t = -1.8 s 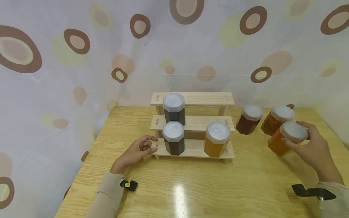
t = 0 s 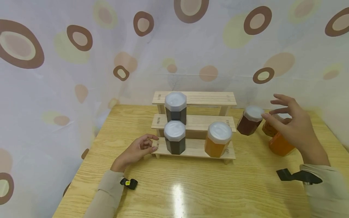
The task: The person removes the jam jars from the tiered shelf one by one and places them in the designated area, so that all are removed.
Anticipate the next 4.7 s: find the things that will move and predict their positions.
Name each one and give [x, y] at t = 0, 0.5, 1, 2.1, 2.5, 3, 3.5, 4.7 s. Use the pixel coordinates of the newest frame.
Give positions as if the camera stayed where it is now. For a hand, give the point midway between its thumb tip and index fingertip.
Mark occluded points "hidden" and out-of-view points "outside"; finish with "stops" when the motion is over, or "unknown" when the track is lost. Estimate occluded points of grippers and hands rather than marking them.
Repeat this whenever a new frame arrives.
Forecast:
dark jam jar with white lid: [176, 108] [176, 108] [176, 108] [176, 108] [176, 108] [175, 108] [175, 108] [201, 95]
right hand: [268, 106] [242, 103] [225, 101] [185, 101] [177, 101] [173, 105] [173, 106] [199, 89]

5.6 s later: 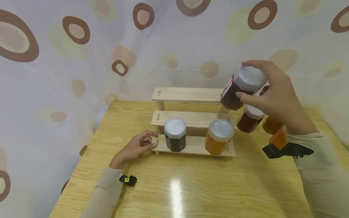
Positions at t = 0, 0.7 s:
dark jam jar with white lid: [242, 88] [263, 98]
right hand: [242, 81] [263, 91]

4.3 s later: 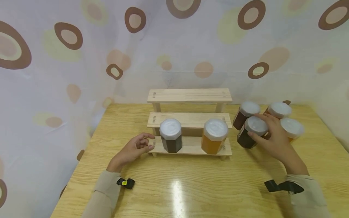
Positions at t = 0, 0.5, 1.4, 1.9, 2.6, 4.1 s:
orange jam jar with white lid: [214, 136] [214, 136] [214, 136] [214, 137] [232, 136] [286, 139]
right hand: [253, 124] [253, 119] [216, 131] [215, 131] [233, 131] [288, 131]

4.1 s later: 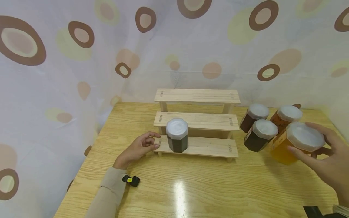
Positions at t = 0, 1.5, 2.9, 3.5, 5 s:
orange jam jar with white lid: [296, 144] [302, 160] stops
right hand: [298, 135] [304, 150] [319, 132] [280, 130] [207, 124]

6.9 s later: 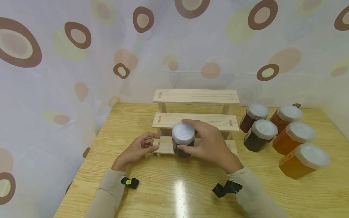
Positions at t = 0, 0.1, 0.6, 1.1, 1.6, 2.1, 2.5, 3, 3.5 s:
dark jam jar with white lid: [183, 139] [186, 139] [200, 141] [223, 144] [242, 145] [261, 146] [266, 151] [265, 154] [266, 157]
right hand: [184, 134] [187, 134] [202, 134] [225, 136] [244, 138] [262, 140] [268, 146] [267, 147] [268, 151]

